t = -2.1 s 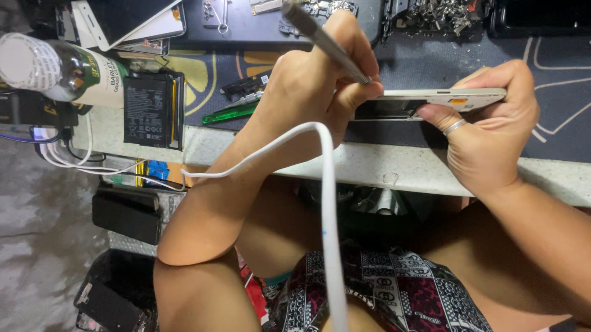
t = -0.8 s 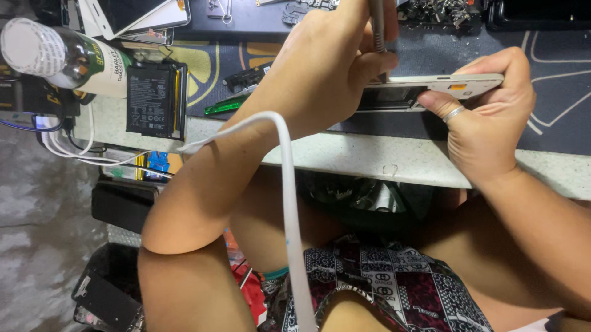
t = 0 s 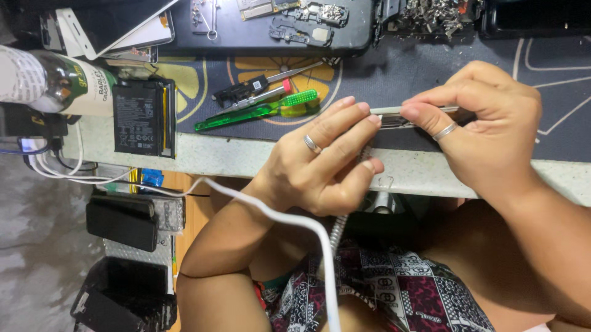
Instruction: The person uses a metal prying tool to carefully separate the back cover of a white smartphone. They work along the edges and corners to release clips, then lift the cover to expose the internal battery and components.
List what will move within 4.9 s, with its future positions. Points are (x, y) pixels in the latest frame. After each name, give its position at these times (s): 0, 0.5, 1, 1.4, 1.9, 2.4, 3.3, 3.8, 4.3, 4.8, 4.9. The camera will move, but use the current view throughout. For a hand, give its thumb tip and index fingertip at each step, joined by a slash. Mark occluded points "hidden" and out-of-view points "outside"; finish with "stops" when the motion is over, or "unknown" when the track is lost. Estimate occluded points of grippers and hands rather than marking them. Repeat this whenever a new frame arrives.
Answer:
white smartphone: (402, 117) (395, 123) (393, 128) (392, 121) (403, 105) (414, 111) (387, 80) (385, 84) (396, 121) (416, 120) (416, 121)
metal craft knife: (345, 212) (360, 215) (347, 173) (263, 130) (263, 155) (320, 148) (261, 161) (253, 158) (265, 118) (308, 177) (313, 169)
left hand: (376, 154)/(363, 157) (363, 158)/(360, 176) (372, 145)/(366, 143) (336, 120)/(317, 110) (298, 110)/(292, 102) (354, 109)/(335, 73) (321, 120)/(298, 86) (317, 118)/(296, 81) (332, 125)/(322, 89) (342, 134)/(342, 118) (348, 137)/(336, 124)
right hand: (407, 106)/(416, 99) (404, 120)/(419, 116) (398, 128)/(415, 120) (405, 117)/(416, 109) (455, 77)/(442, 81) (549, 56)/(457, 58) (537, 70)/(529, 84) (525, 73)/(556, 68) (407, 162)/(425, 71) (425, 167)/(441, 93) (425, 168)/(441, 94)

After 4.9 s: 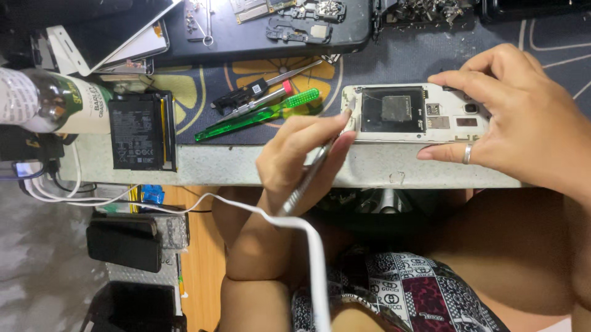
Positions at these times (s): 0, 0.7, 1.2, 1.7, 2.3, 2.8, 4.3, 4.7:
white smartphone: (417, 113) (413, 119) (411, 121) (410, 121) (409, 123) (408, 121) stops
metal craft knife: (316, 166) (333, 155) (339, 150) (345, 156) (356, 156) (346, 145) (325, 139) (337, 147)
left hand: (350, 132)/(337, 118) (354, 137)/(349, 133) (361, 127)/(346, 129) (363, 130)/(349, 135) (375, 131)/(360, 133) (365, 129)/(353, 126) (355, 119)/(335, 124) (362, 121)/(345, 131)
right hand: (429, 161)/(441, 85) (426, 166)/(438, 89) (426, 168)/(434, 88) (424, 168)/(432, 90) (425, 165)/(428, 91) stops

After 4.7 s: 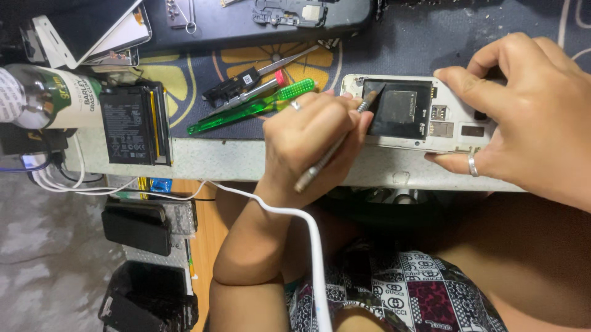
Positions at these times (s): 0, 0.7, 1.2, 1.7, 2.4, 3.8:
white smartphone: (417, 113) (424, 107) (423, 107) (427, 115) (446, 145) (443, 148)
metal craft knife: (337, 143) (335, 134) (304, 135) (325, 158) (335, 189) (350, 172)
left hand: (366, 113)/(345, 126) (366, 106)/(348, 118) (339, 100)/(321, 111) (369, 141)/(340, 134) (383, 200)/(362, 175) (375, 172)/(380, 154)
right hand: (439, 154)/(443, 75) (443, 156)/(448, 76) (441, 158)/(450, 74) (451, 165)/(450, 79) (472, 165)/(438, 84) (470, 173)/(428, 94)

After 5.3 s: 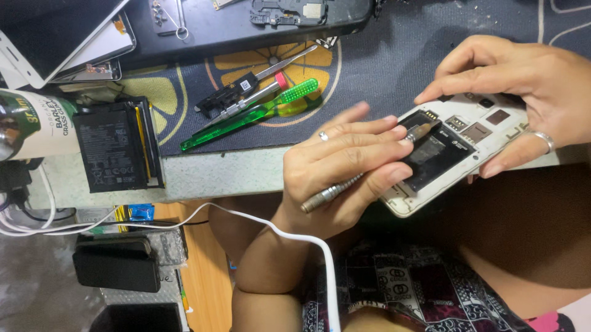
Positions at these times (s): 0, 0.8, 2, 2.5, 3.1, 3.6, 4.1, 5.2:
white smartphone: (448, 148) (447, 141) (388, 112) (373, 111) (373, 111) (373, 111) (396, 110) (400, 120)
metal craft knife: (368, 169) (364, 161) (175, 105) (196, 101) (215, 101) stops
flat metal prying tool: (271, 71) (271, 71) (271, 71) (271, 71) (241, 70) (234, 88) (334, 109) (355, 125)
left hand: (406, 172)/(405, 145) (401, 167)/(397, 137) (173, 100)/(152, 105) (204, 103)/(190, 94) (209, 112)/(213, 91) (205, 111)/(197, 106) (310, 125)/(304, 113) (324, 141)/(330, 127)
right hand: (485, 171)/(428, 96) (481, 163)/(428, 92) (418, 149)/(395, 88) (330, 62)/(298, 54) (271, 46)/(271, 38) (421, 84)/(431, 80) (474, 79)/(477, 48) (445, 143)/(416, 70)

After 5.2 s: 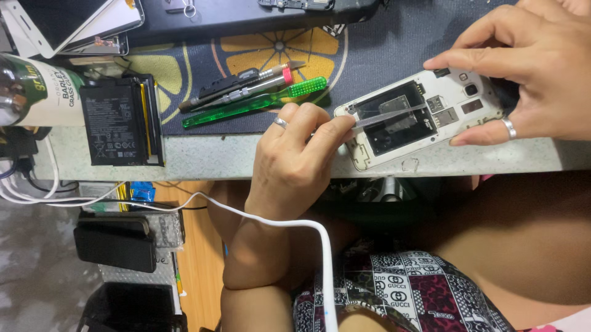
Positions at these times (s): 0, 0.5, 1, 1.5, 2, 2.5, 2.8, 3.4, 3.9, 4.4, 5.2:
white smartphone: (420, 115) (476, 99) (502, 111) (522, 120) (527, 119) (536, 115) (535, 119) (519, 133) (509, 133) (494, 126) (469, 120)
flat metal prying tool: (371, 120) (395, 119) (444, 153) (471, 157) (479, 158) (481, 155) (485, 150) (470, 139) (476, 145) (488, 157) (479, 155)
left hand: (341, 131)/(349, 117) (350, 136)/(365, 119) (420, 221)/(434, 210) (439, 221)/(458, 214) (452, 214)/(466, 210) (459, 209)/(460, 204) (453, 200)/(458, 181) (419, 189)/(425, 178) (443, 202)/(445, 181) (459, 223)/(475, 216) (469, 216)/(470, 204)
right hand: (463, 143)/(439, 67) (499, 117)/(470, 32) (574, 26)/outside (581, 30)/(495, 12) (578, 17)/(513, 38) (587, 49)/(528, 43) (575, 23)/(510, 36) (518, 30)/(446, 50) (523, 28)/(450, 50) (533, 31)/(465, 51) (531, 38)/(469, 47)

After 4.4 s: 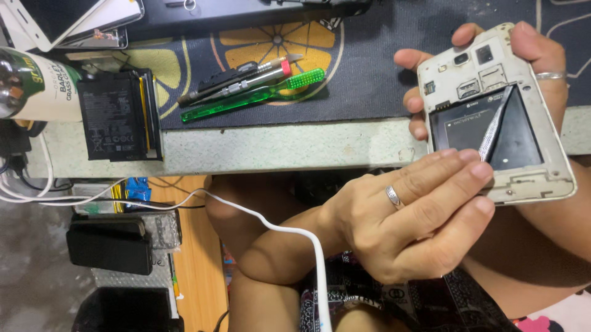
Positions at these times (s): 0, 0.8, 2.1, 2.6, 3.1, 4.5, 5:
white smartphone: (491, 115) (475, 107) (495, 83) (486, 85) (478, 93) (462, 86) (469, 85)
flat metal prying tool: (488, 143) (475, 143) (447, 122) (443, 116) (427, 119) (425, 113) (421, 114)
left hand: (462, 205)/(478, 196) (471, 199)/(473, 185) (412, 144)/(427, 129) (416, 125)/(402, 119) (413, 126)/(399, 123) (418, 120)/(411, 124) (419, 122)/(373, 114)
right hand: (523, 30)/(461, 50) (522, 36)/(465, 46) (588, 14)/(475, 3) outside/(482, 8) outside/(485, 29) (572, 50)/(472, 42) outside/(469, 19)

